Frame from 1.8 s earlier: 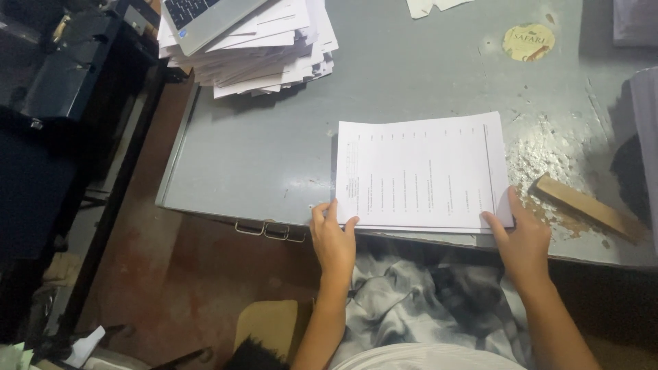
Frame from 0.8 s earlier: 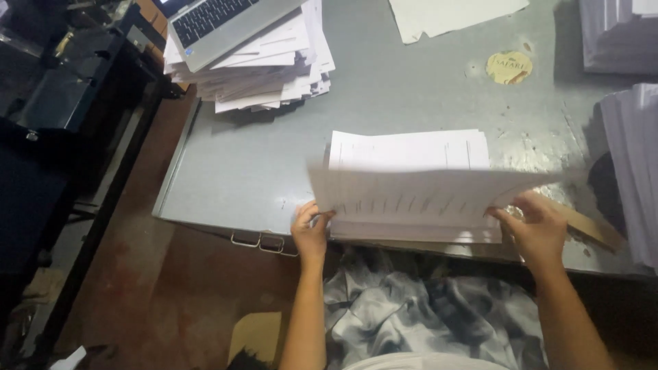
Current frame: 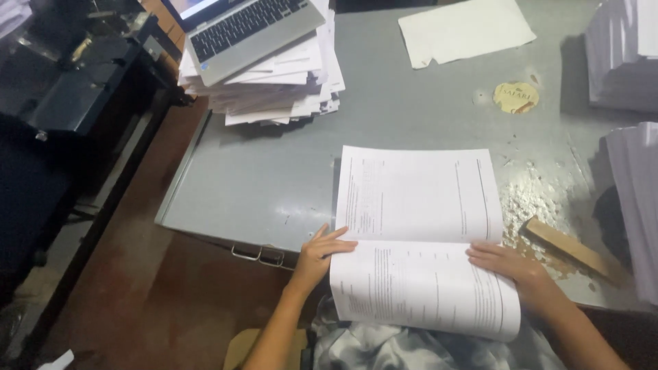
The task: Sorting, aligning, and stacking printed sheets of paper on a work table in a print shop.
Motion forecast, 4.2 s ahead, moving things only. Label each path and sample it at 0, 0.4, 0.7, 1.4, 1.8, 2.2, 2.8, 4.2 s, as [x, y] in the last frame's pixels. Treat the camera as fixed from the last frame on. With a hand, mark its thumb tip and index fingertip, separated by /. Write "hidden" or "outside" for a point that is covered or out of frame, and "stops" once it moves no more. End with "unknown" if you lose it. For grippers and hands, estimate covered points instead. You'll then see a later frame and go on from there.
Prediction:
thin stack of printed sheets: [419, 226] [423, 232] [418, 206] [423, 197] [417, 200] stops
left hand: [347, 253]/[353, 251] [346, 254]/[352, 246] [350, 237]/[344, 242] [354, 234]/[341, 227] [354, 235]/[335, 217] [356, 236]/[338, 218] [390, 257]/[406, 240] [378, 254]/[362, 229]
right hand: [489, 278]/[471, 261] [479, 261]/[484, 254] [490, 258]/[485, 234] [472, 245]/[496, 249] [465, 243]/[500, 210] [467, 245]/[508, 199] [469, 245]/[509, 195] [513, 254]/[516, 245]

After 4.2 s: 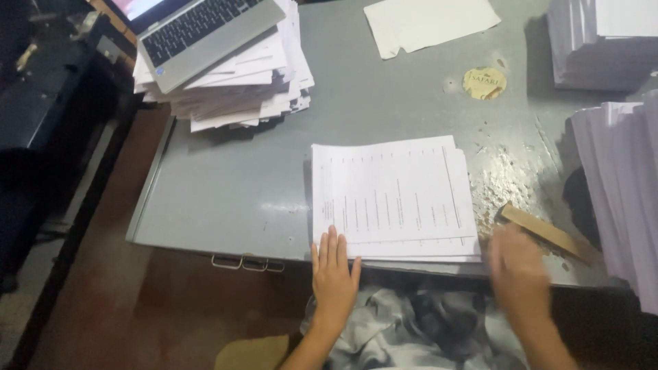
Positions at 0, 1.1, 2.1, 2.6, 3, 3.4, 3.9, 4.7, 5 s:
thin stack of printed sheets: [394, 200] [388, 206] [395, 200] [381, 202] [387, 198] [391, 202] [400, 216] [402, 268] [417, 218]
flat wooden block: [551, 233] hidden [363, 229] [372, 218] [455, 244] [569, 245] stops
left hand: [359, 258]/[342, 235] [374, 253]/[374, 233] [394, 264]/[392, 255] [373, 270]/[374, 271] [362, 246]/[358, 228] [359, 234]/[357, 226] [339, 243]/[311, 222] [335, 300]/[331, 284] [330, 250]/[311, 222]
right hand: [490, 248]/[493, 239] [539, 250]/[502, 237] [332, 239]/[326, 242] [343, 232]/[334, 232] [431, 254]/[413, 248] [534, 232]/[512, 219] [463, 255]/[480, 228] [471, 293]/[475, 273] [490, 246]/[496, 230]

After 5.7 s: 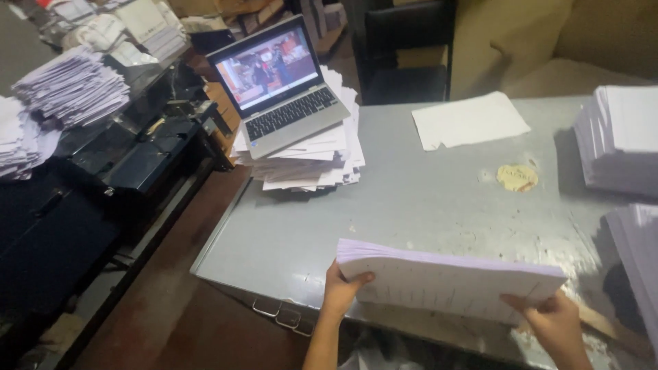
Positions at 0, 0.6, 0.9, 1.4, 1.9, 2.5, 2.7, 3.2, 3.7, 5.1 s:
thin stack of printed sheets: [447, 282] [443, 287] [433, 274] [429, 275] [429, 273] [430, 276] [435, 283] [424, 292] [425, 284] [441, 282]
flat wooden block: [607, 329] [607, 329] [607, 329] hidden hidden [580, 326] [577, 313] [525, 281] [506, 307] [353, 244]
left hand: [372, 277]/[359, 258] [369, 291]/[371, 287] [363, 302]/[362, 289] [358, 295]/[362, 295] [359, 292]/[364, 291] [392, 329]/[389, 327] [422, 352]/[420, 348] [420, 368]/[415, 364] [419, 360]/[416, 353] [395, 359]/[400, 359]
right hand: [506, 302]/[521, 279] [487, 315]/[499, 302] [488, 319]/[498, 304] [506, 281]/[520, 262] [507, 282]/[524, 263] [553, 325]/[560, 288] [578, 331]/[558, 303] [496, 294]/[494, 276] [478, 303]/[477, 304] [339, 264]/[336, 261]

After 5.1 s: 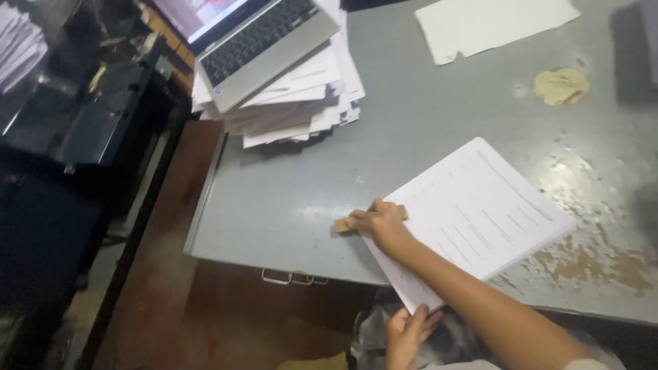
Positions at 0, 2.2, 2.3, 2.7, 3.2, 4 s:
thin stack of printed sheets: [465, 221] [458, 258] [472, 243] [489, 243] [471, 235] [451, 234]
flat wooden block: [370, 219] outside outside outside outside [509, 306]
left hand: [423, 308]/[426, 305] [385, 300]/[375, 278] [386, 286]/[376, 263] [397, 257]/[388, 249] [386, 271]/[377, 251] [439, 301]/[426, 288]

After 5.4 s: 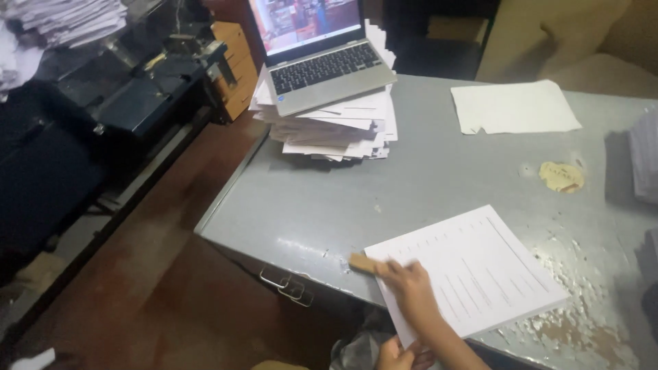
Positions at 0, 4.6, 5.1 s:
thin stack of printed sheets: [465, 273] outside outside
flat wooden block: [382, 269] [590, 298] [590, 298]
right hand: [389, 277]/[376, 264] outside outside

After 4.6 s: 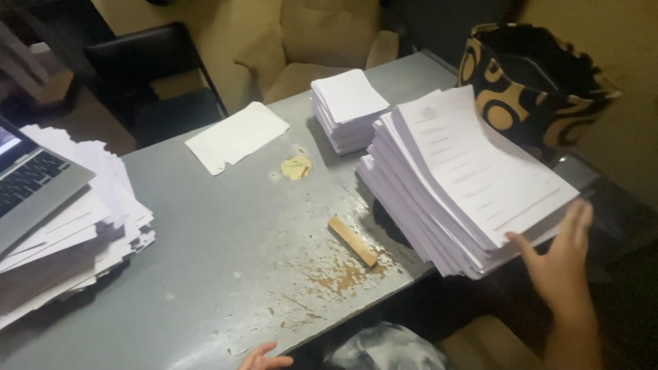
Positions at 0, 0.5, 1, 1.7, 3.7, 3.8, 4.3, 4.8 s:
thick stack of printed sheets: [473, 185] [473, 185] [473, 185] [478, 170] [288, 349] [281, 332] [264, 294] [272, 287]
right hand: [509, 236]/[567, 202] [474, 256]/[479, 208] [485, 241]/[465, 195] [487, 229]/[477, 206] [337, 337]/[341, 308] [334, 317]/[343, 280] [314, 279]/[317, 238] [329, 287]/[323, 263]

